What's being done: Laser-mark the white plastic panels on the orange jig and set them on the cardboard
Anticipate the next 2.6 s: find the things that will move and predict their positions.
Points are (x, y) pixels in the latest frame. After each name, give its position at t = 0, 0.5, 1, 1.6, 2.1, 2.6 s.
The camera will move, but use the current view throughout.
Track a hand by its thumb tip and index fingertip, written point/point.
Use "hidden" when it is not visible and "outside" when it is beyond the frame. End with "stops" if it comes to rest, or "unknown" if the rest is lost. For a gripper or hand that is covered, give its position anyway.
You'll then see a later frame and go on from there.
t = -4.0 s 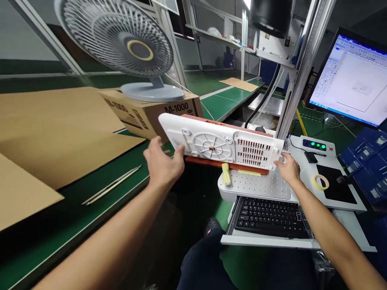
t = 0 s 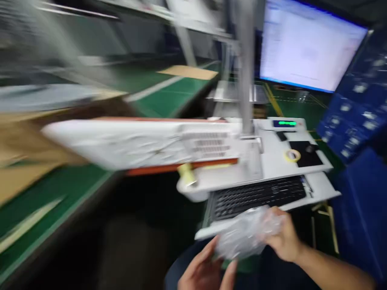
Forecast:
white plastic vented panel: (154, 145) (154, 145) (154, 145) (160, 130) (172, 135) (172, 136)
crumpled clear plastic bag: (247, 233) (254, 191) (258, 163) (235, 146) stops

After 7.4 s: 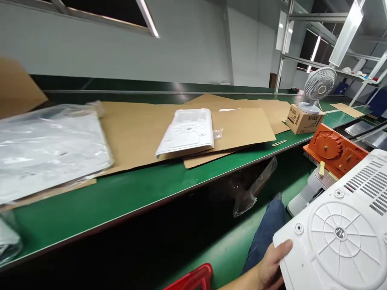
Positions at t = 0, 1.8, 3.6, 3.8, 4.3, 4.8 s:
white plastic vented panel: (351, 226) (249, 124) hidden hidden hidden hidden
left hand: (291, 245)/(308, 236) (268, 159)/(268, 159) unknown

